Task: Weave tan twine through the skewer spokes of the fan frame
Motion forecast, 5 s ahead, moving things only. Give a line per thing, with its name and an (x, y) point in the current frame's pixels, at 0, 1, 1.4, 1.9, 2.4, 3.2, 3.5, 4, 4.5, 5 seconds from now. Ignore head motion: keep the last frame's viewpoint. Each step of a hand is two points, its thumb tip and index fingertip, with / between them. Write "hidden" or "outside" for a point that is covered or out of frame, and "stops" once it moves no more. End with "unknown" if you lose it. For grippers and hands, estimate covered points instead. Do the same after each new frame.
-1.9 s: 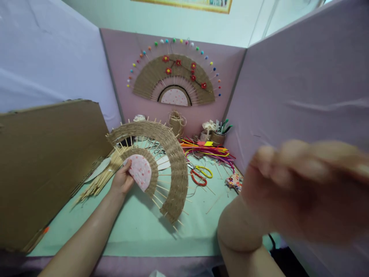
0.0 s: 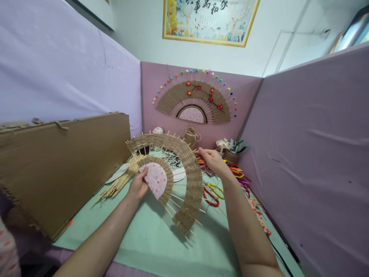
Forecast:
tan twine strand: (197, 149) (199, 155) (199, 155) (200, 165) (203, 170) (204, 172) (203, 170) (201, 169) (207, 164) (211, 169)
left hand: (148, 169)/(149, 165) (145, 168)/(147, 164) (145, 168)/(147, 163) (148, 169)/(148, 166) (149, 169)/(149, 167) (148, 169)/(149, 166) (148, 169)/(150, 165) (147, 169)/(148, 165) (160, 178)/(162, 172) (161, 178)/(162, 172)
right hand: (198, 148)/(192, 154) (203, 156)/(200, 159) (201, 156)/(195, 160) (200, 164)/(198, 169) (206, 173)/(202, 171) (204, 174)/(203, 174) (203, 174)/(202, 172) (202, 176)/(198, 169) (210, 171)/(207, 165) (213, 170)/(207, 167)

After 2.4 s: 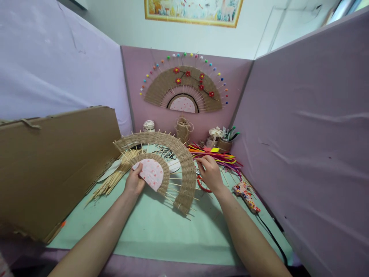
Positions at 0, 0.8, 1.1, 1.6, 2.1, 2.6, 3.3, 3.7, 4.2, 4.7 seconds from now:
woven skewer fan frame: (161, 161) (160, 159) (160, 159) (159, 158) (162, 156) (162, 157) (158, 155) (155, 153) (167, 144) (168, 149)
tan twine strand: (196, 159) (197, 162) (196, 160) (194, 159) (199, 154) (204, 158) (200, 158) (199, 159) (218, 155) (217, 161)
left hand: (142, 164)/(141, 161) (141, 164)/(141, 160) (141, 164)/(142, 160) (140, 164)/(141, 159) (154, 172)/(155, 166) (155, 172)/(156, 165) (153, 170)/(153, 163) (152, 168)/(151, 161) (164, 158)/(165, 152) (167, 162)/(167, 157)
right hand: (199, 162)/(195, 161) (197, 163)/(196, 163) (196, 163)/(195, 162) (195, 166)/(191, 159) (202, 160)/(199, 155) (205, 158)/(200, 156) (202, 160)/(197, 161) (201, 162)/(197, 160) (221, 156)/(213, 155) (221, 161)/(214, 159)

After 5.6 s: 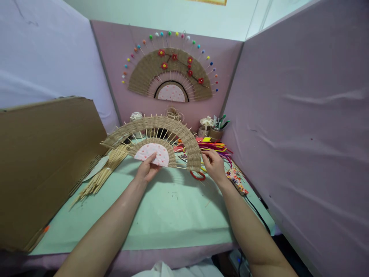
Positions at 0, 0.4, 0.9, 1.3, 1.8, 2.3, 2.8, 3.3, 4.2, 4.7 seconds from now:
tan twine strand: (202, 154) (202, 154) (201, 153) (202, 153) (200, 156) (197, 157) (197, 157) (201, 158) (200, 158) (197, 160)
left hand: (156, 154)/(155, 149) (155, 154)/(153, 148) (153, 153)/(151, 147) (151, 152)/(149, 147) (151, 153)/(148, 148) (151, 153)/(149, 149) (149, 153)/(147, 148) (152, 153)/(150, 148) (153, 155)/(154, 149) (153, 155)/(153, 149)
right hand: (203, 155)/(200, 154) (203, 156)/(200, 153) (204, 155)/(200, 152) (206, 153)/(200, 153) (202, 157)/(200, 157) (199, 159)/(197, 159) (199, 159)/(197, 159) (201, 158)/(204, 161) (201, 159)/(201, 161) (199, 160)/(198, 162)

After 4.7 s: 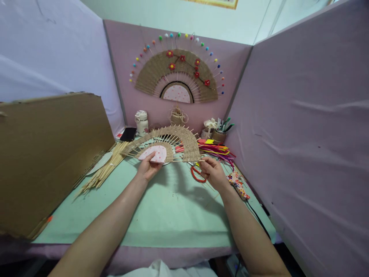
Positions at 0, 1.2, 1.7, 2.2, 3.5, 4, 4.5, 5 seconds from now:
woven skewer fan frame: (160, 143) (164, 144) (163, 143) (161, 143) (166, 147) (167, 148) stops
tan twine strand: (199, 161) (204, 159) (207, 156) (203, 160) (206, 158) stops
right hand: (201, 162)/(200, 163) (203, 161)/(203, 162) (209, 158)/(207, 157) (205, 160)/(207, 161) (207, 159)/(208, 160) (209, 158)/(210, 159) (207, 160)/(206, 161) (207, 160)/(205, 159)

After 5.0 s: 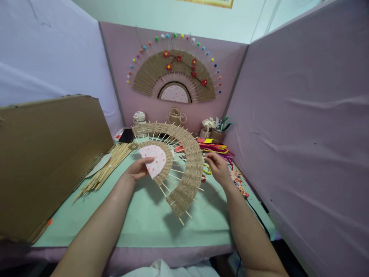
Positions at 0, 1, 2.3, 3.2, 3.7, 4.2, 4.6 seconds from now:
woven skewer fan frame: (167, 149) (164, 157) (164, 161) (166, 160) (168, 161) (167, 164) (167, 166)
left hand: (155, 160)/(159, 154) (149, 167)/(155, 161) (148, 171)/(152, 168) (150, 162)/(157, 160) (152, 159)/(158, 159) (155, 159)/(158, 157) (157, 159)/(157, 156)

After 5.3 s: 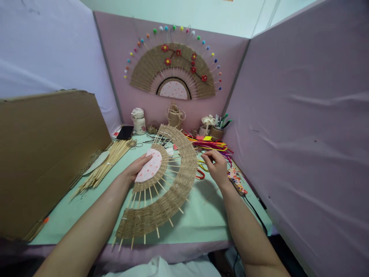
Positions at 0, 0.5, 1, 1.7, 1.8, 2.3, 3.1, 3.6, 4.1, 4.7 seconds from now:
woven skewer fan frame: (164, 165) (164, 166) (165, 169) (164, 171) (165, 171) (165, 172) (163, 170) (164, 173) (167, 175) (168, 180)
left hand: (155, 157)/(155, 154) (154, 158)/(156, 155) (156, 159)/(157, 156) (156, 160)/(157, 158) (157, 160)/(157, 158) (158, 161)/(159, 159) (155, 159)/(160, 160) (157, 161)/(161, 163) (160, 164)/(163, 164) (162, 166)/(164, 167)
right hand: (203, 156)/(203, 158) (200, 157)/(200, 159) (202, 156)/(202, 158) (204, 156)/(202, 155) (204, 155)/(202, 155) (199, 157)/(199, 158) (206, 153)/(206, 153) (198, 156)/(196, 154) (200, 155)/(199, 157) (203, 154)/(203, 155)

